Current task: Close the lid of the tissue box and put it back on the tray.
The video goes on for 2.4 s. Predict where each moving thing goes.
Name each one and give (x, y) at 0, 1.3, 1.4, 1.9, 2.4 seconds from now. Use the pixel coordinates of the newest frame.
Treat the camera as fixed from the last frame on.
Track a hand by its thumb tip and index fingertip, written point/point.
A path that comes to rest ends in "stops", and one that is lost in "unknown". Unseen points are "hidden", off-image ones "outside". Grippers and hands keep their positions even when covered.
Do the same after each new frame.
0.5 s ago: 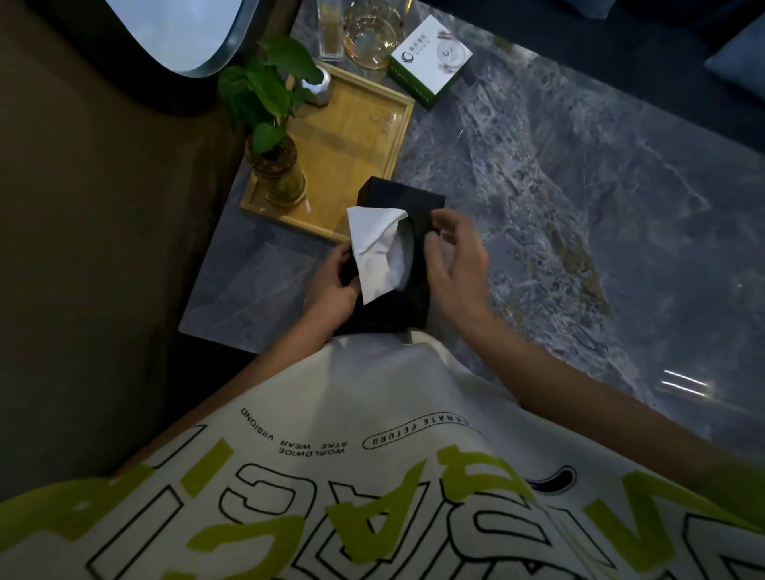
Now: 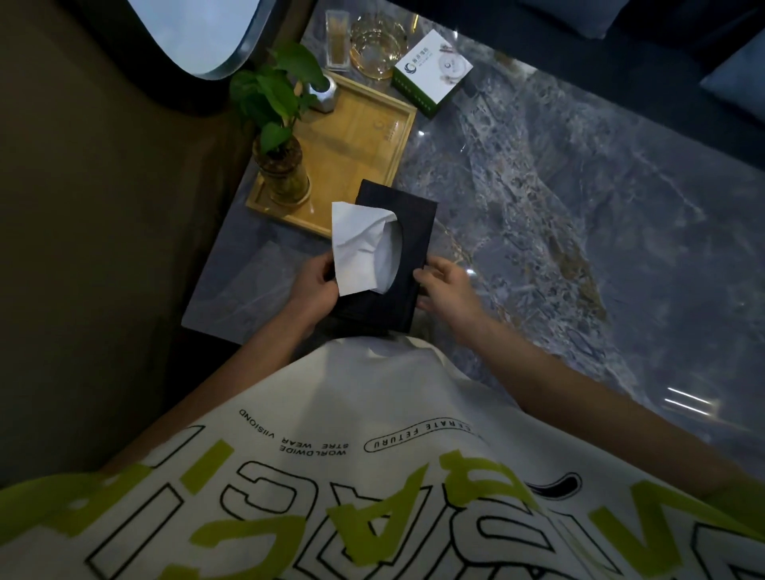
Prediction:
black tissue box with white tissue: (384, 255) (254, 272) (253, 274) (250, 272) (246, 269)
left hand: (352, 274)/(357, 260) (223, 288)/(220, 269) (223, 289)/(218, 268) (207, 288)/(212, 282) (205, 286)/(197, 276)
right hand: (416, 271)/(414, 264) (291, 287)/(300, 276) (289, 287)/(300, 276) (288, 294)/(294, 279) (294, 295)/(295, 287)

